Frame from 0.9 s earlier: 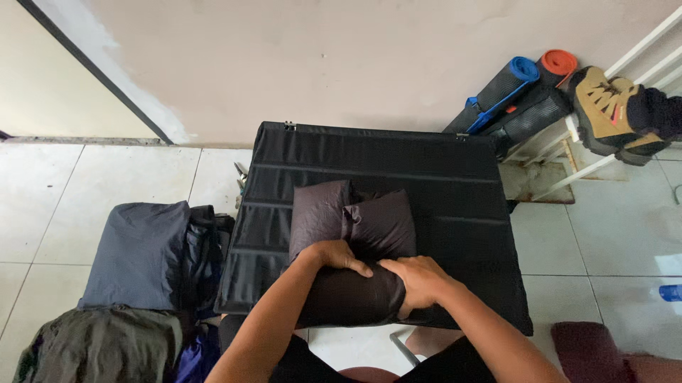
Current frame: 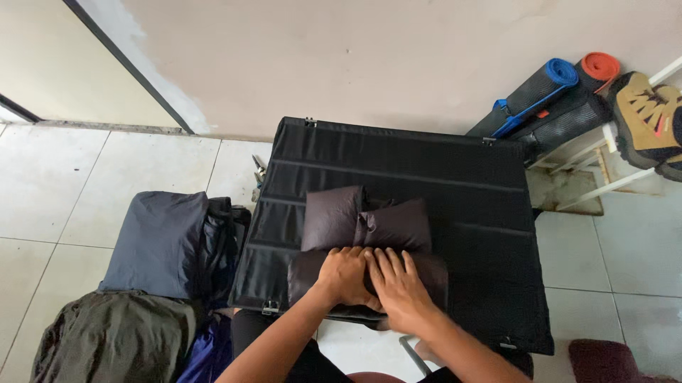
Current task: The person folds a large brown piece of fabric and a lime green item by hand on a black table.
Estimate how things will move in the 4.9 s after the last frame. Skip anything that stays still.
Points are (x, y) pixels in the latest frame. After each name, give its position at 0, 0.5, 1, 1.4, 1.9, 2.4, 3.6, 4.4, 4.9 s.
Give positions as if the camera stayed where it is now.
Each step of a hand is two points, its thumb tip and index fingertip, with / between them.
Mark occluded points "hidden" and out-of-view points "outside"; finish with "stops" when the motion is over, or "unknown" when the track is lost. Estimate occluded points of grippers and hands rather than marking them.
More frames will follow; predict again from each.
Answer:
dark brown puffy fabric: (367, 255) (364, 260) (364, 262) (369, 262) (378, 276) stops
left hand: (384, 311)/(367, 260) (371, 320)/(374, 252) (315, 279)/(312, 261) (310, 272)/(310, 258) (320, 263)/(324, 260) (366, 333)/(356, 257) (326, 317)/(338, 259) (341, 299)/(345, 253) (340, 290)/(345, 245)
right hand: (382, 322)/(369, 254) (411, 320)/(410, 259) (411, 315)/(410, 261) (422, 280)/(422, 256) (429, 277)/(427, 269) (427, 273)/(435, 265) (409, 326)/(403, 266) (412, 310)/(403, 260) (414, 299)/(402, 262)

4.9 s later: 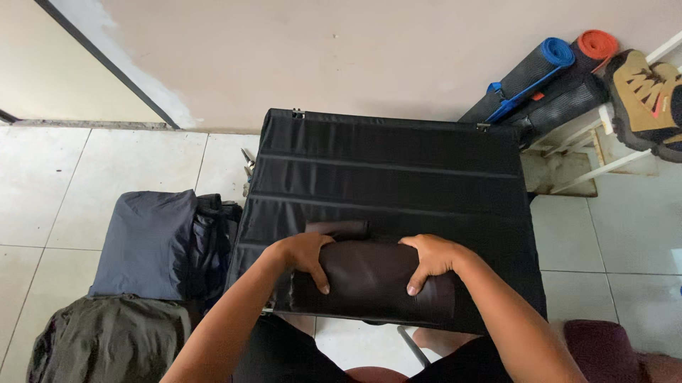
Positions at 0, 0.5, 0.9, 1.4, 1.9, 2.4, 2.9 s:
dark brown puffy fabric: (371, 277) (374, 278) (373, 277) (375, 289) (383, 289) (380, 287) (377, 293)
left hand: (334, 290)/(338, 242) (354, 327)/(361, 243) (356, 317)/(362, 246) (357, 328)/(365, 252) (365, 316)/(369, 251) (369, 306)/(370, 249) (402, 293)/(383, 254)
right hand: (410, 296)/(397, 257) (413, 295)/(397, 251) (406, 322)/(393, 250) (408, 326)/(395, 261) (413, 323)/(398, 252) (415, 314)/(396, 248) (416, 315)/(394, 252)

